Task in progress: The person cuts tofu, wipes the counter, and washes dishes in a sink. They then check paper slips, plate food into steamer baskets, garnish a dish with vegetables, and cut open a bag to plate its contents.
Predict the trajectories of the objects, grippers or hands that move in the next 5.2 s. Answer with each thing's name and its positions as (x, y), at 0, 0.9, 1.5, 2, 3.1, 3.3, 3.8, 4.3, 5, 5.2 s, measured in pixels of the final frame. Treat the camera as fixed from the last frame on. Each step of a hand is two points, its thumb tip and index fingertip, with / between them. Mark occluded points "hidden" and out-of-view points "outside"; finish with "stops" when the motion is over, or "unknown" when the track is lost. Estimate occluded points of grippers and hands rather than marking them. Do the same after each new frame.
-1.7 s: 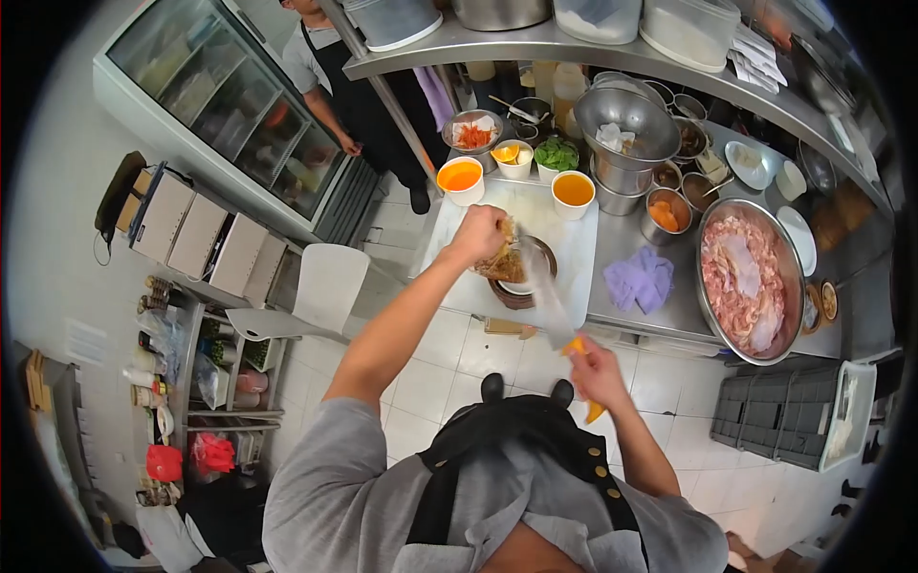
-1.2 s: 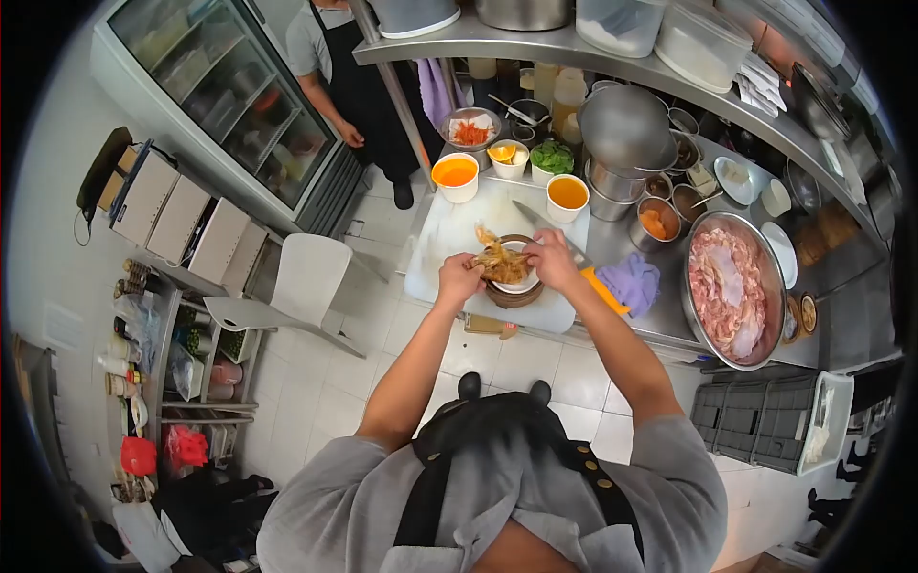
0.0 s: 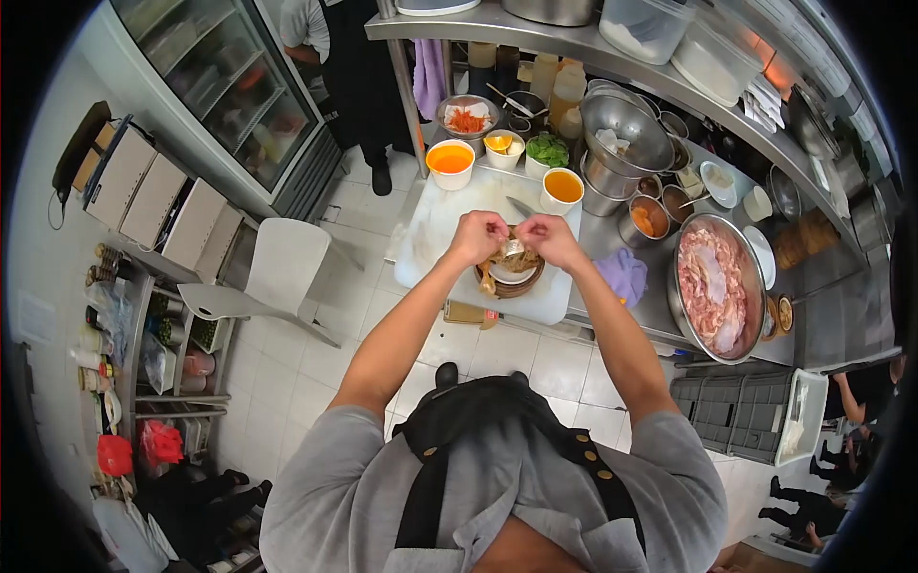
clear plastic food bag: (506, 259) (494, 264) (555, 278) (537, 266) (616, 130) stops
steel bowl of shredded carrots: (468, 117) (468, 117) (468, 117) (459, 91) (472, 243) (453, 236) (463, 233) (473, 227) (375, 235) (364, 222)
left hand: (499, 232)/(503, 230) (463, 228)/(470, 213) (441, 104)/(441, 111) (436, 93)/(439, 96) (440, 244)/(430, 252) (424, 240)/(414, 249) (432, 238)/(423, 244) (443, 228)/(428, 236) (349, 245)/(344, 252) (339, 233)/(336, 240)
right hand: (523, 234)/(522, 227) (490, 238)/(491, 228) (543, 248)/(547, 245) (552, 235)/(553, 235) (481, 241)/(480, 239) (516, 234)/(516, 231) (477, 245)/(483, 239) (493, 240)/(495, 234) (509, 205)/(509, 203) (467, 129)/(466, 127)

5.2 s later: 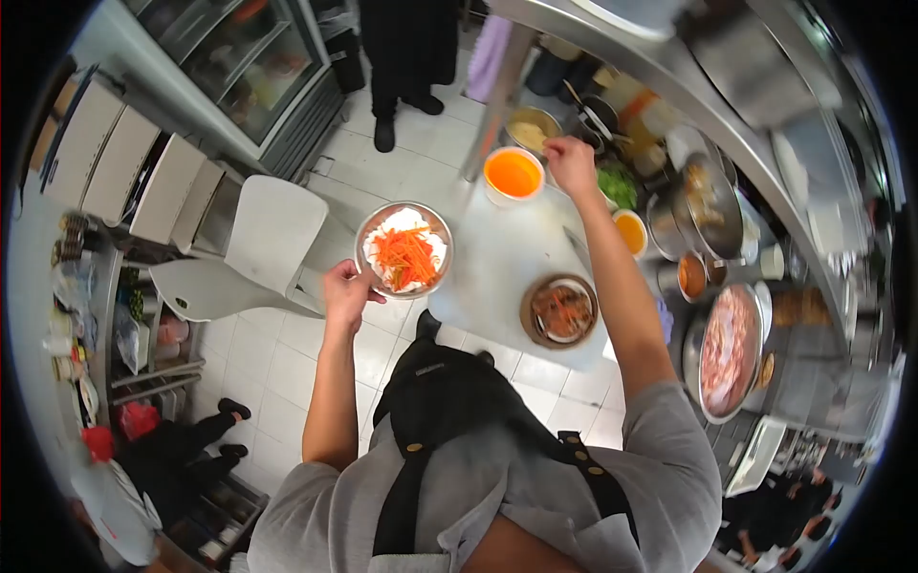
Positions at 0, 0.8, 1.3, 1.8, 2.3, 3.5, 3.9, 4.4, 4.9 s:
bamboo steamer basket with white dish: (559, 311) (559, 311) (559, 311) (559, 311) (559, 311) (548, 311) (445, 334) (352, 186) (332, 91)
steel bowl of shredded carrots: (404, 251) (472, 94) (539, 120) stops
purple cleaning cloth: (663, 318) (663, 318) (663, 318) (663, 318) (663, 318) (663, 318) (652, 321) (662, 281) (495, 261)
left hand: (372, 265)/(368, 275) (439, 95)/(437, 101) (473, 127)/(467, 129) (537, 257)/(544, 254) (542, 257)/(545, 253) (484, 337)/(484, 342) (410, 327)/(432, 312) (311, 187)/(331, 168) (304, 86)/(326, 76)
right hand: (550, 149)/(548, 144) (563, 145)/(561, 143) (587, 307)/(584, 298) (594, 314)/(589, 306) (605, 322)/(605, 313) (574, 322)/(581, 290) (629, 320)/(642, 308) (660, 304)/(670, 290) (464, 289)/(477, 282)

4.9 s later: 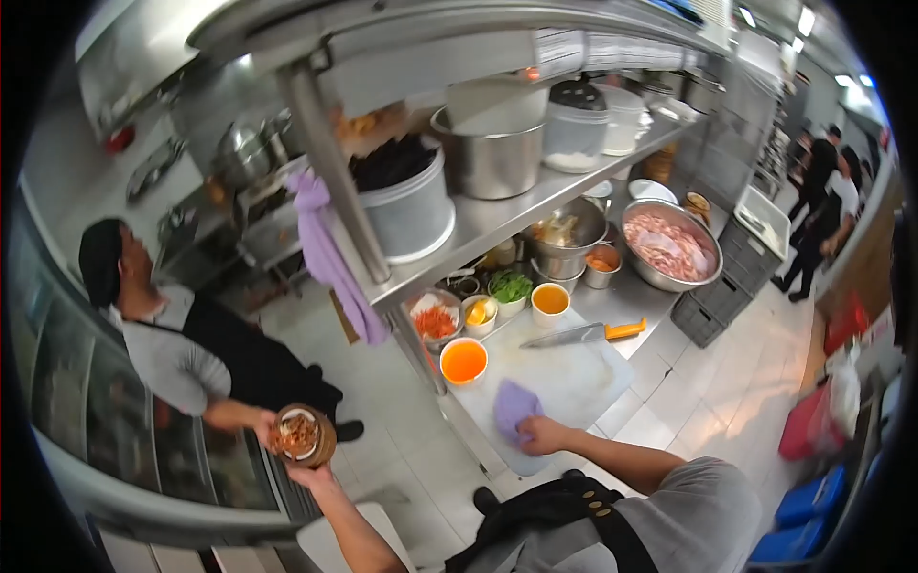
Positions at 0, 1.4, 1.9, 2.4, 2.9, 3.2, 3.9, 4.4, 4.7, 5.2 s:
knife with orange handle: (587, 334) (594, 342) (567, 355) stops
purple cleaning cloth: (516, 411) (608, 383) (587, 296) (654, 315) (641, 336) (588, 311) (640, 342) (603, 319) stops
small bamboo steamer with dish of food: (697, 203) (697, 203) (697, 203) (697, 203) (697, 203) (697, 203) (697, 203) (697, 203) (693, 196) (677, 183)
left hand: (283, 449)/(288, 430) (615, 361)/(606, 355) (606, 302)/(594, 289) (625, 336)/(621, 328) (652, 332)/(643, 315) (609, 313)/(607, 296) (666, 320)/(659, 315) (746, 225)/(739, 220) (697, 226)/(684, 225) (698, 215)/(687, 215)
right hand: (524, 444)/(524, 432) (627, 351)/(619, 337) (646, 307)/(644, 298) (653, 307)/(655, 295) (666, 329)/(659, 324) (687, 386)/(688, 379) (722, 254)/(719, 251) (710, 212)/(711, 212) (701, 202)/(701, 203) (693, 188)/(691, 186)

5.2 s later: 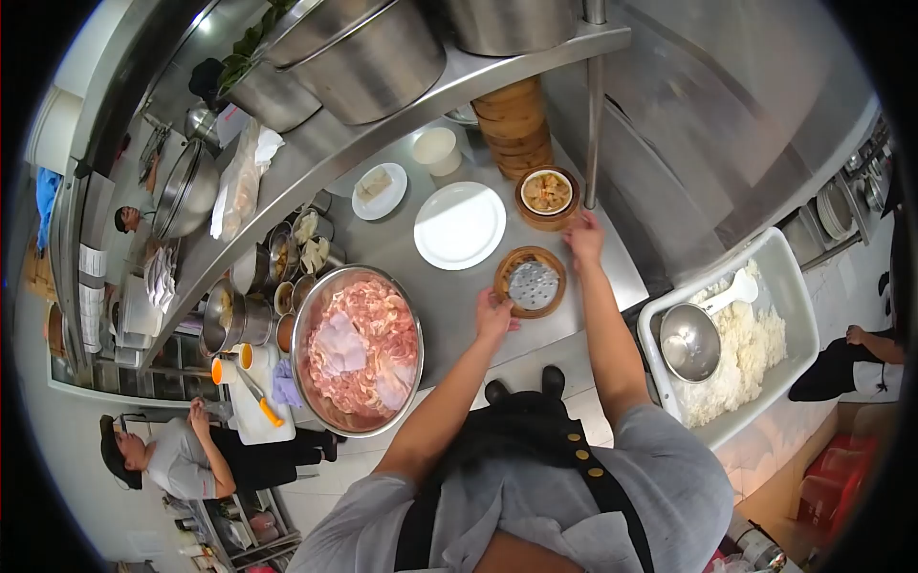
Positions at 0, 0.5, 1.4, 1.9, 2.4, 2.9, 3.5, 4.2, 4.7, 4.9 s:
small bamboo steamer with perforated liner: (531, 282) (599, 250) hidden hidden (561, 261) stops
dark bamboo steamer basket: hidden hidden (56, 334) (142, 389) (245, 427) (258, 411) stops
dark bamboo steamer basket: hidden hidden (67, 350) (68, 342) (145, 395) (225, 429) (233, 413) stops
left hand: (511, 296)/(496, 285) (537, 340)/(538, 314) (115, 433)/(108, 428) (65, 343)/(63, 339) (95, 441)/(97, 440) (233, 435)/(227, 432) (229, 434)/(223, 431) (388, 449)/(387, 442) (365, 378)/(364, 371) (366, 385)/(370, 377)
right hand: (576, 218)/(584, 207) (615, 260)/(629, 248) (62, 353)/(52, 342) unknown

